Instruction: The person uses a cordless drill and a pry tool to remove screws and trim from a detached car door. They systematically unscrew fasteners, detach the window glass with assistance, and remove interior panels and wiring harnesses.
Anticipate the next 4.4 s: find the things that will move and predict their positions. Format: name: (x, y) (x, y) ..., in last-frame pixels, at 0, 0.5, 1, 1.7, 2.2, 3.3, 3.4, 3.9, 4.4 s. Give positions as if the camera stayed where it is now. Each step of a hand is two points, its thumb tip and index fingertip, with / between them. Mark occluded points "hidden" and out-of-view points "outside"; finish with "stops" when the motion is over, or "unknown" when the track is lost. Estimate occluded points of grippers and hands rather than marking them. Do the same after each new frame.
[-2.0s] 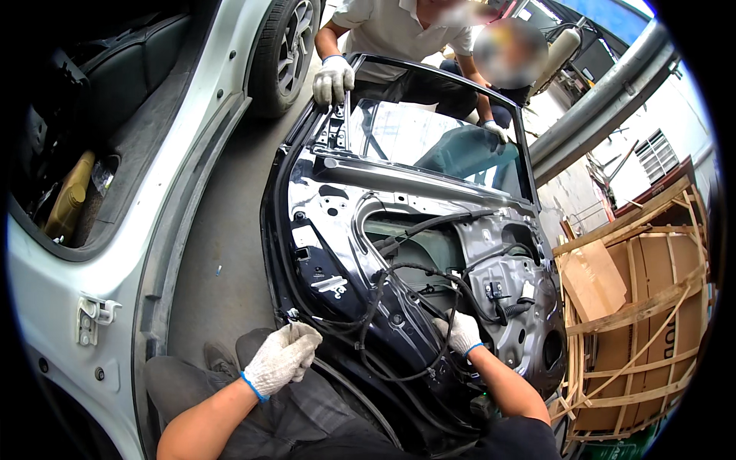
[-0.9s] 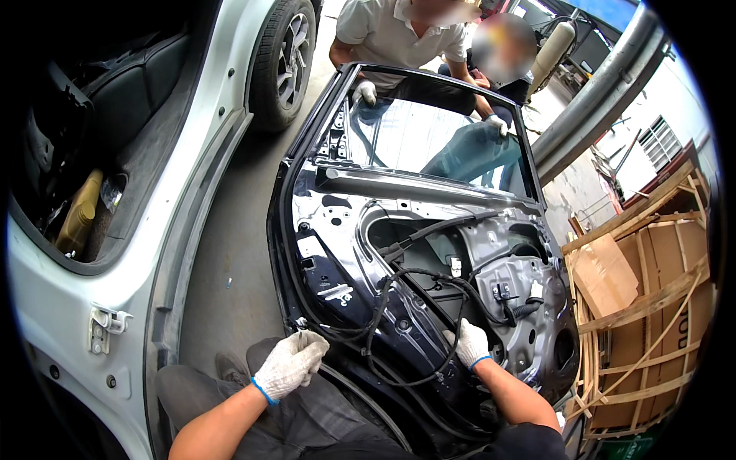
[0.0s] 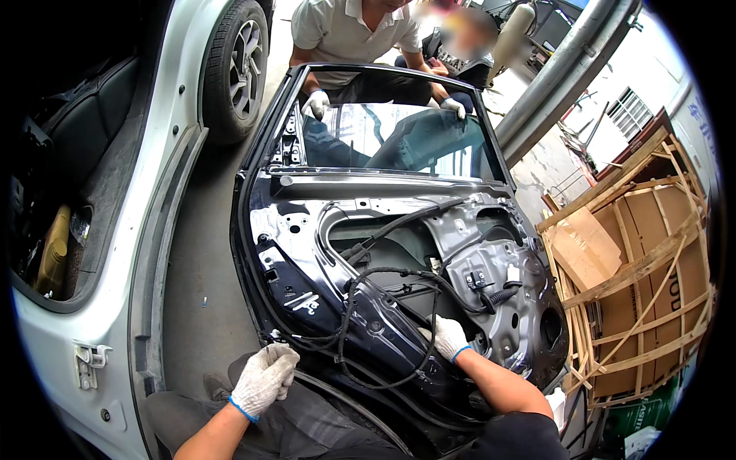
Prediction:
right hand: (417, 330)/(430, 325) (417, 331)/(427, 324) (417, 335)/(428, 330) (420, 344)/(424, 338) (425, 351)/(426, 347) (430, 357)/(427, 351) (430, 355)/(428, 348) (440, 341)/(441, 335) (433, 345)/(435, 340)

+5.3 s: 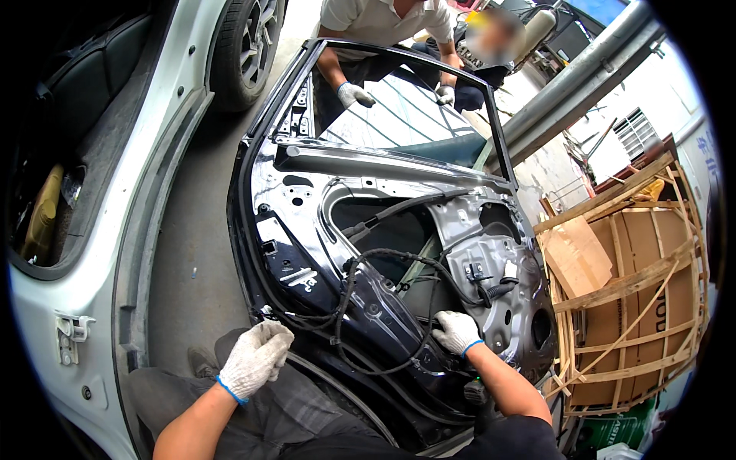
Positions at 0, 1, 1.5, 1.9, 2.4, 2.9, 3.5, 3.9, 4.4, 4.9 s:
tinted car window glass: (405, 127) (405, 127) (399, 124) (412, 131) (410, 130) (410, 128) (389, 127) (402, 129) (428, 135) (434, 142)
right hand: (435, 330)/(439, 321) (404, 274)/(403, 282) (412, 278)/(407, 286) (411, 279)/(406, 292) (418, 262)/(410, 271) (433, 248)/(432, 263) (435, 261)/(427, 274) (427, 261)/(425, 269) (429, 259)/(421, 277) (426, 258)/(419, 270)

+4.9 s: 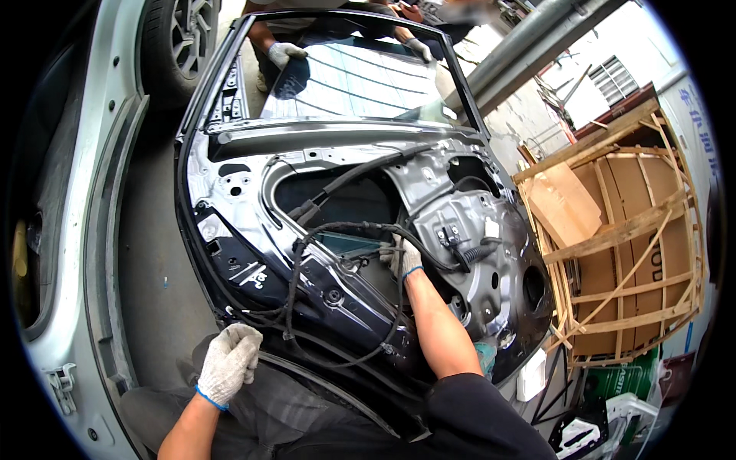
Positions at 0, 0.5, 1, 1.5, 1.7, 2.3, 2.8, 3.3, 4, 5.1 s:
tinted car window glass: (351, 92) (370, 94) (353, 88) (425, 96) (397, 94) (382, 102) (387, 98) (377, 98) (375, 91) (344, 87)
left hand: (256, 339)/(256, 342) (265, 335)/(264, 337) (258, 338)/(259, 341) (262, 335)/(263, 338) (260, 331)/(259, 334) (261, 322)/(260, 327) (252, 325)/(253, 330) (256, 328)/(255, 333) (263, 331)/(261, 336) (227, 338)/(228, 343)
right hand: (396, 225)/(390, 239) (399, 227)/(392, 239) (399, 223)/(391, 237) (387, 226)/(383, 233) (393, 213)/(389, 215) (387, 218)/(386, 218) (395, 215)/(393, 214) (396, 216)/(395, 213) (399, 229)/(399, 227) (443, 155)/(442, 152)

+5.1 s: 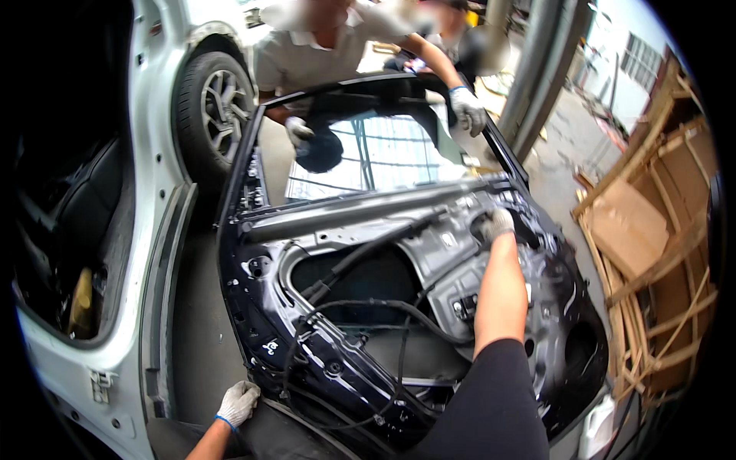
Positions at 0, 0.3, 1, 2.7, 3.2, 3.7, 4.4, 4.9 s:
tinted car window glass: (370, 159) (384, 153) (355, 159) (352, 162) (347, 161) (370, 161) (360, 163) (366, 157)
left hand: (256, 390)/(258, 394) (248, 390)/(250, 394) (248, 389)/(250, 392) (257, 375)/(259, 377) (258, 361)/(261, 367) (262, 364)/(261, 368) (258, 363)/(258, 367) (255, 364)/(253, 369)
right hand: (483, 210)/(481, 206) (464, 226)/(463, 223) (460, 226)/(457, 222) (434, 345)/(439, 340) (413, 299)/(407, 309) (429, 291)/(420, 297) (404, 294)/(399, 302) (412, 277)/(408, 290)

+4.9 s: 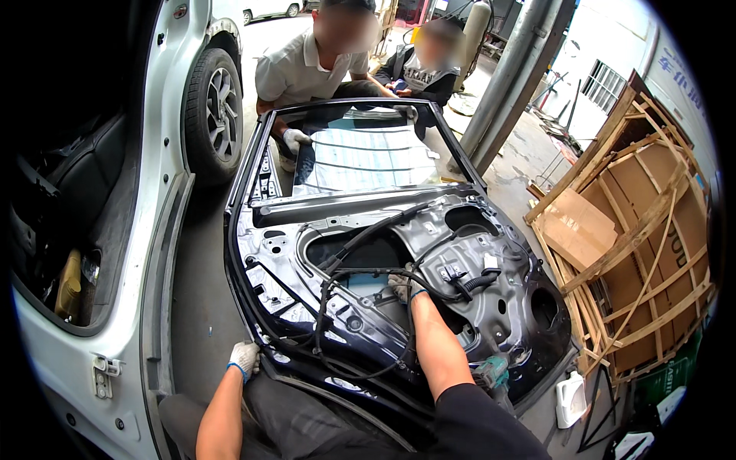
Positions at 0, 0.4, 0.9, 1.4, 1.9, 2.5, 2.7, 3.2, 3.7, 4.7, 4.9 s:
small blue-handled pry tool: hidden hidden hidden (238, 340) (241, 362) hidden hidden hidden (228, 362) stops
left hand: (258, 347)/(258, 352) (256, 348)/(255, 351) (259, 346)/(262, 352) (254, 335)/(259, 336) (239, 332)/(239, 324) (234, 331)/(238, 331) (233, 333)/(240, 335) (231, 327)/(238, 329) (223, 326)/(229, 326) (233, 351)/(236, 334) (237, 353)/(239, 337)
right hand: (401, 261)/(398, 271) (386, 254)/(390, 244) (380, 262)/(387, 250) (384, 271)/(385, 267) (425, 319)/(429, 319) (424, 328)/(427, 332) (423, 328)/(427, 333) (415, 333)/(417, 337) (414, 332)/(422, 335) (417, 331)/(421, 329) (423, 316)/(437, 317)

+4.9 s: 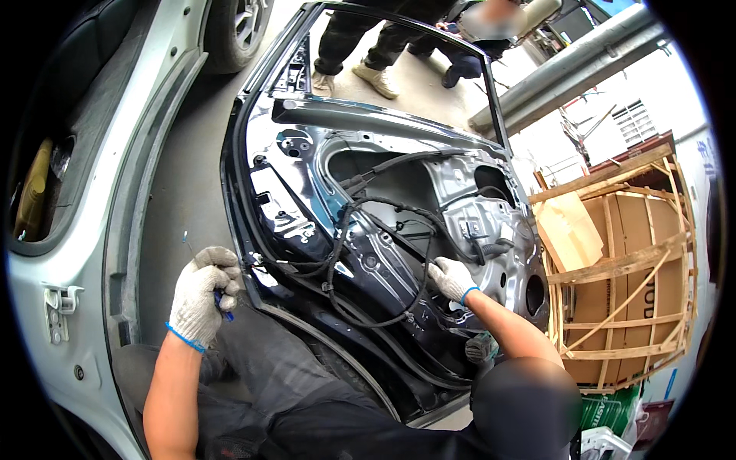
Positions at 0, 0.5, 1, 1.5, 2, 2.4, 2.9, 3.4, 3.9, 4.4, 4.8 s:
black metal window guide rail: (412, 251) (432, 246) (496, 257) (565, 187) outside hidden (668, 394) hidden hidden hidden hidden
small blue-handled pry tool: (215, 293) (228, 292) (246, 302) hidden hidden hidden hidden hidden hidden hidden hidden
left hand: (224, 281)/(229, 259) (237, 281)/(242, 260) (259, 264)/(269, 262) (239, 266)/(253, 262) unknown
right hand: (427, 266)/(437, 270) (457, 268)/(469, 262) (535, 270)/(540, 261) (604, 209)/(603, 213) unknown

